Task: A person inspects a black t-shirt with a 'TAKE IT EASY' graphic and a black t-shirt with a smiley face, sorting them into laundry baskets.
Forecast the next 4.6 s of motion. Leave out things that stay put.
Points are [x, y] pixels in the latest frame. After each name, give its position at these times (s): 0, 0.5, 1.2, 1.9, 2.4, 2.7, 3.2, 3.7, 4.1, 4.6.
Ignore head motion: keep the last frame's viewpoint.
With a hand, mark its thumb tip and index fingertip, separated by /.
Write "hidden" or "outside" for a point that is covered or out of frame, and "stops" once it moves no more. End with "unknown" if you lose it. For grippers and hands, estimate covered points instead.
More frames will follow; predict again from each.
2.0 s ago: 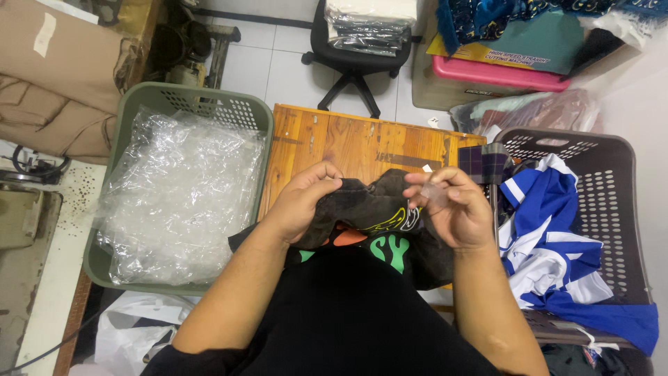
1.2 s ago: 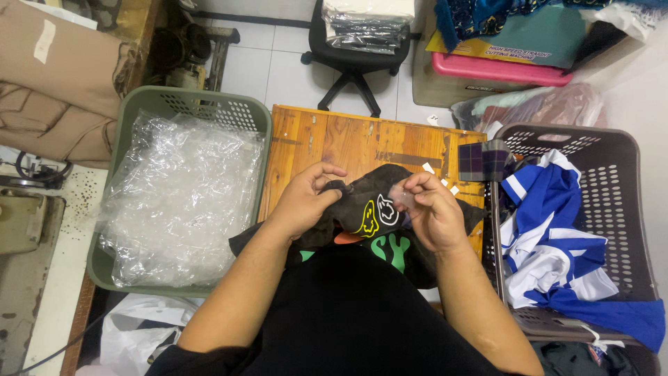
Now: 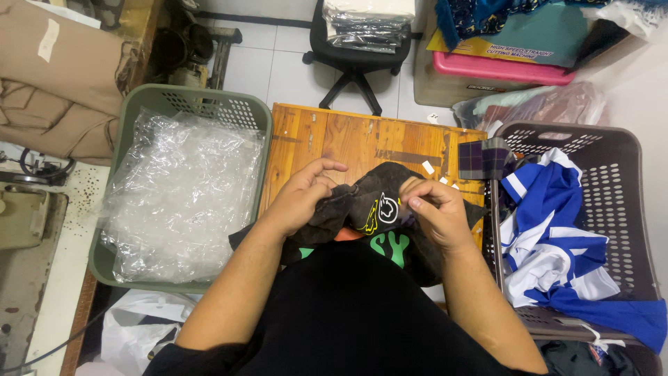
black printed t-shirt with smiley face: [371, 215] [376, 225] [369, 222] [364, 224] [364, 225] [359, 230] [353, 230] stops
small clear plastic sticker: [406, 203] [368, 214] [366, 206] [385, 217] [375, 225] [361, 226] [354, 233] [348, 228] [344, 224] [349, 222]
left hand: [328, 191]/[343, 168] [363, 231]/[363, 210] [361, 203]/[362, 196] [342, 208]/[342, 176] [337, 203]/[343, 180] [340, 206]/[346, 181] [342, 206]/[350, 185] [341, 207]/[351, 185] [343, 209]/[353, 184] [346, 222]/[350, 181]
right hand: [409, 199]/[406, 202] [371, 226]/[366, 196] [374, 204]/[377, 198] [387, 215]/[392, 204] [379, 227]/[383, 218] [367, 229]/[370, 208] [358, 231]/[360, 221] [354, 223]/[357, 211] [350, 220]/[354, 209] [348, 218]/[355, 207]

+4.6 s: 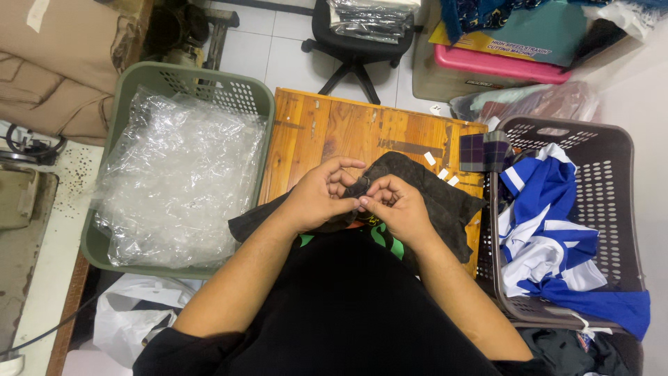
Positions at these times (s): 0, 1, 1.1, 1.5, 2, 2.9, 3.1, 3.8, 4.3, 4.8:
black printed t-shirt with smiley face: [360, 217] [359, 215] [358, 216] [358, 219] [357, 220] [353, 218] [355, 219] [358, 221] [372, 216] [373, 212]
left hand: [357, 205]/[361, 165] [344, 206]/[364, 168] [345, 210]/[366, 173] [340, 212]/[363, 171] [345, 226]/[364, 187] [338, 221]/[348, 199] [341, 221]/[339, 208] [331, 212]/[330, 202] [368, 220]/[367, 183] [376, 177]/[381, 183]
right hand: [358, 202]/[365, 191] [359, 205]/[368, 189] [357, 209]/[368, 177] [358, 214]/[354, 186] [355, 226]/[359, 219] [365, 225]/[367, 206] [374, 222]/[374, 202] [393, 200]/[399, 189] [398, 169]/[406, 166] [392, 196]/[399, 130]

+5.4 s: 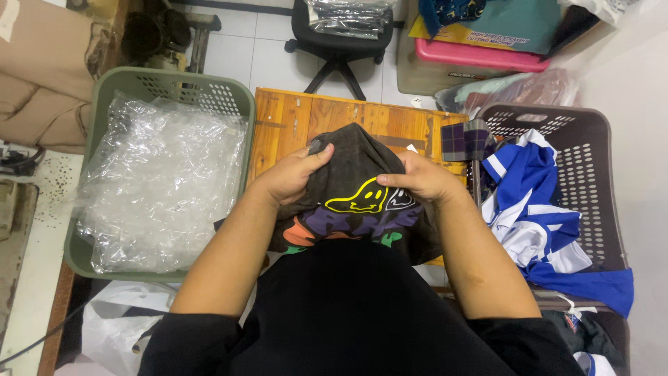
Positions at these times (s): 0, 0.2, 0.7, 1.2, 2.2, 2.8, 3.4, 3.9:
black printed t-shirt with smiley face: [353, 196] [351, 197] [354, 181] [352, 181] [339, 188] [347, 185] [347, 201] [344, 191]
left hand: [332, 147]/[347, 153] [350, 206]/[358, 163] [343, 180]/[353, 140] [351, 170]/[357, 127] [334, 162]/[344, 133] [314, 137]/[292, 117] [343, 176]/[343, 176] [332, 148]/[334, 146]
right hand: [368, 181]/[368, 180] [367, 175]/[365, 175] [386, 156]/[379, 154] [379, 166]/[374, 151] [360, 210]/[358, 196] [374, 159]/[370, 159] [367, 179]/[371, 153] [370, 161]/[383, 141]

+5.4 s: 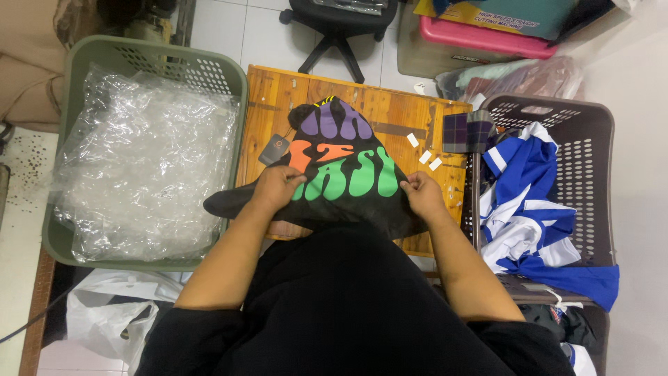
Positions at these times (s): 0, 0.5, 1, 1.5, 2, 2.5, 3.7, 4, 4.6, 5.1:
black printed t-shirt with smiley face: [336, 175] [340, 169] [345, 164] [336, 158] [340, 153] [342, 164] [370, 166] [370, 164] [345, 144] [346, 133]
left hand: [304, 178]/[303, 176] [295, 140]/[291, 135] [311, 157]/[303, 150] [322, 168]/[321, 165] [322, 145]/[311, 94] [283, 126]/[275, 128] [315, 135]/[326, 134] [337, 123]/[343, 133] [256, 86]/[269, 78] [251, 44]/[263, 35]
right hand: [403, 185]/[407, 183] [415, 150]/[418, 148] [418, 140]/[431, 127] [334, 214]/[350, 146] [388, 141]/[377, 142] [399, 133]/[386, 125] [429, 111]/[458, 98] [400, 137]/[431, 74] [418, 89]/[418, 77] [444, 111]/[438, 96]

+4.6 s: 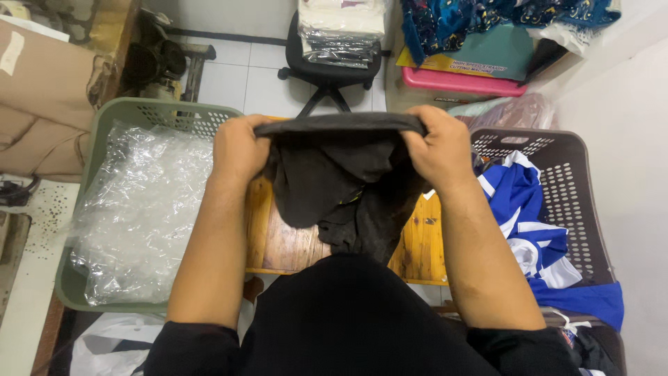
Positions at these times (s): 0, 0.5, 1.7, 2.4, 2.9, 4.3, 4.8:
black printed t-shirt with smiley face: [344, 178] [344, 168] [357, 203] [369, 186] [357, 195] [369, 130] [348, 191]
left hand: [265, 133]/[276, 126] [263, 99]/[273, 92] [371, 162]/[369, 157] [327, 152]/[335, 142] [333, 180]/[329, 157] [263, 51]/[266, 41] [317, 224]/[309, 188]
right hand: [403, 127]/[402, 118] [428, 145]/[422, 133] [354, 176]/[354, 138] [436, 141]/[467, 97] [377, 158]/[372, 151] [456, 159]/[471, 105] [383, 220]/[405, 207]

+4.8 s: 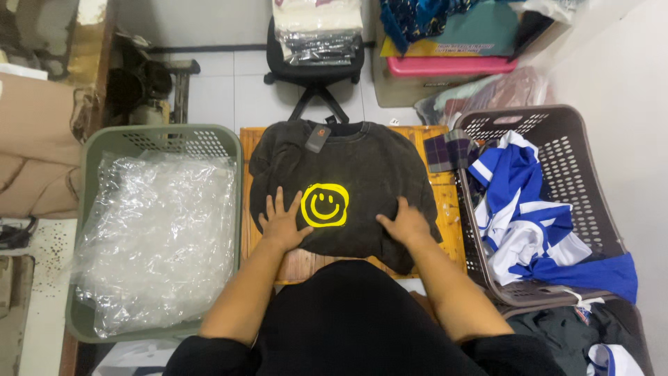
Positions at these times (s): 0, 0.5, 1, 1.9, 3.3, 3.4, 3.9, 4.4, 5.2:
left hand: [312, 230]/[300, 194] [255, 196]/[258, 200] [315, 221]/[314, 193] [315, 236]/[318, 195] [320, 240]/[317, 229] [319, 235]/[317, 229] [323, 223]/[322, 225] [337, 222]/[335, 218] [354, 216]/[356, 201]
right hand: [379, 217]/[400, 200] [438, 200]/[441, 199] [353, 232]/[353, 201] [367, 239]/[368, 200] [376, 246]/[365, 226] [376, 246]/[366, 227] [378, 244]/[366, 220] [362, 227]/[361, 207] [364, 207]/[361, 202]

